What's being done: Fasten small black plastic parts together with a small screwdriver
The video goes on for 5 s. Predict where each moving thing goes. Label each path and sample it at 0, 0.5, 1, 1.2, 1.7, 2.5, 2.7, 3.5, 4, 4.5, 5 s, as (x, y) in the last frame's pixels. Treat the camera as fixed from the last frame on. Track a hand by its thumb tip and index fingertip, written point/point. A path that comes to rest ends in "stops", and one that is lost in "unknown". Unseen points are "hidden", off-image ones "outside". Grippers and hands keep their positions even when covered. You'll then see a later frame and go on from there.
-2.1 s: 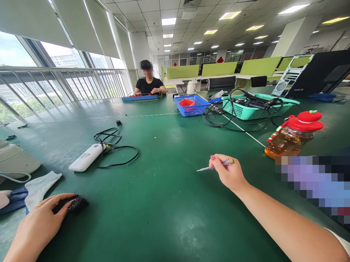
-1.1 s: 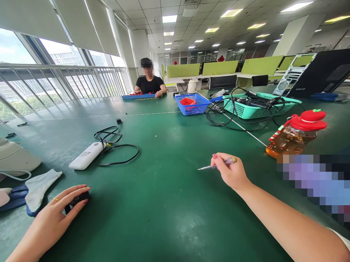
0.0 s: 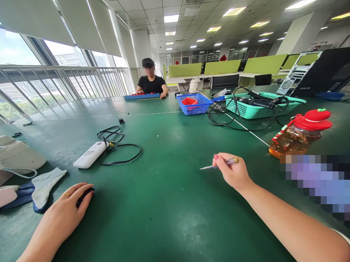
small screwdriver with clear handle: (220, 164) (220, 165) (216, 166) (212, 163) (213, 175) (202, 193) (203, 192) (205, 192) (205, 190) (206, 182) (214, 165)
black plastic housing: (85, 195) (81, 197) (164, 176) (186, 169) (183, 170) (184, 170) (184, 170) (184, 170) (184, 169) stops
left hand: (89, 191)/(93, 185) (85, 191)/(84, 187) (167, 183)/(169, 172) (189, 173)/(190, 166) (188, 177)/(189, 162) (187, 175)/(189, 163) (187, 175)/(189, 163) (186, 173)/(189, 163) (187, 173)/(189, 163) (187, 173)/(188, 161) (187, 173)/(189, 159)
right hand: (215, 155)/(217, 170) (215, 155)/(217, 169) (209, 161)/(210, 171) (207, 163)/(205, 165) (207, 175)/(206, 181) (195, 193)/(201, 195) (195, 190)/(200, 194) (196, 189)/(203, 194) (196, 186)/(202, 191) (199, 179)/(202, 184) (206, 159)/(208, 169)

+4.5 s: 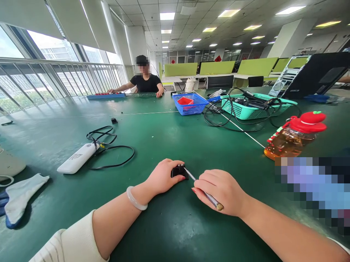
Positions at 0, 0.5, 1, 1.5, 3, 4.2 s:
small screwdriver with clear handle: (203, 189) (212, 170) (211, 171) (210, 181) (204, 181) (201, 181)
right hand: (197, 186)/(199, 191) (203, 164)/(206, 174) (203, 162)/(207, 174) (200, 174)/(206, 186) (195, 179)/(197, 186) (194, 182)/(194, 186)

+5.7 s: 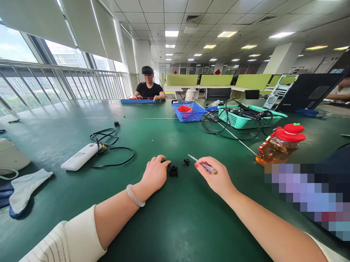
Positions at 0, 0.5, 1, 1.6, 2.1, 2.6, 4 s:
small screwdriver with clear handle: (203, 164) (199, 164) (196, 169) (195, 171) (201, 162) (201, 160) (202, 165)
black plastic housing: (173, 172) (178, 173) (176, 172) (174, 172) (175, 173) (156, 185) (72, 199)
small black plastic insert with metal contacts: (186, 162) (186, 162) (184, 162) (177, 168) hidden hidden hidden
left hand: (165, 165)/(170, 162) (174, 168)/(176, 161) (178, 175)/(181, 167) (179, 176)/(178, 163) (178, 174)/(180, 171) (157, 187)/(163, 183) (59, 181)/(70, 172)
right hand: (196, 163)/(198, 166) (195, 166)/(193, 164) (192, 170)/(189, 167) (194, 171)/(190, 172) (200, 163)/(196, 163) (200, 160)/(196, 160) (200, 165)/(196, 166)

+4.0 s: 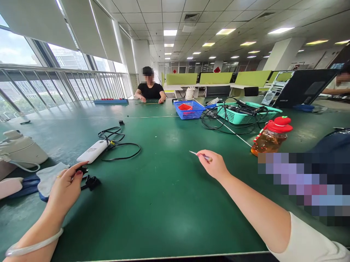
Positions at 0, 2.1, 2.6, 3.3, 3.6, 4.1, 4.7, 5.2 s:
small screwdriver with clear handle: (202, 156) (202, 155) (203, 155) (203, 154) (204, 154) (186, 163) (188, 159) (189, 176)
black plastic housing: (93, 183) (93, 183) (93, 183) (93, 183) (94, 184) (153, 183) (177, 163) (174, 163)
right hand: (200, 155)/(196, 157) (202, 154)/(198, 156) (202, 154)/(198, 156) (202, 154)/(199, 155) (202, 154)/(199, 156) (185, 166)/(181, 165) (185, 162)/(183, 161) (182, 177)/(186, 180)

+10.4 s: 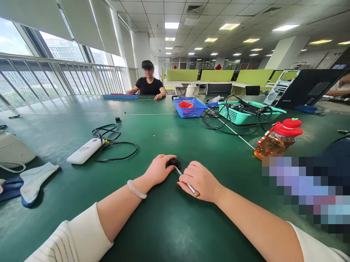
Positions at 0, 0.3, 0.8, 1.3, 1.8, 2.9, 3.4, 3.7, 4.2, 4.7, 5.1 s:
small screwdriver with clear handle: (187, 181) (187, 180) (188, 180) (192, 169) (198, 164) (194, 172) (195, 172) (194, 170) (195, 157) (194, 158) (200, 158)
left hand: (173, 165)/(177, 156) (173, 165)/(176, 158) (173, 165)/(176, 159) (174, 165)/(176, 157) (174, 167)/(177, 158) (176, 171)/(177, 157) (178, 172)/(181, 160) (177, 168)/(180, 158) (168, 160)/(172, 157) (176, 166)/(178, 161) (178, 165)/(177, 154)
right hand: (180, 180)/(184, 184) (180, 180)/(185, 184) (181, 177)/(185, 183) (186, 168)/(187, 173) (193, 158)/(195, 167) (187, 168)/(190, 178) (188, 169)/(190, 177) (187, 167)/(189, 175) (192, 159)/(190, 158) (191, 158)/(188, 160) (198, 151)/(194, 160)

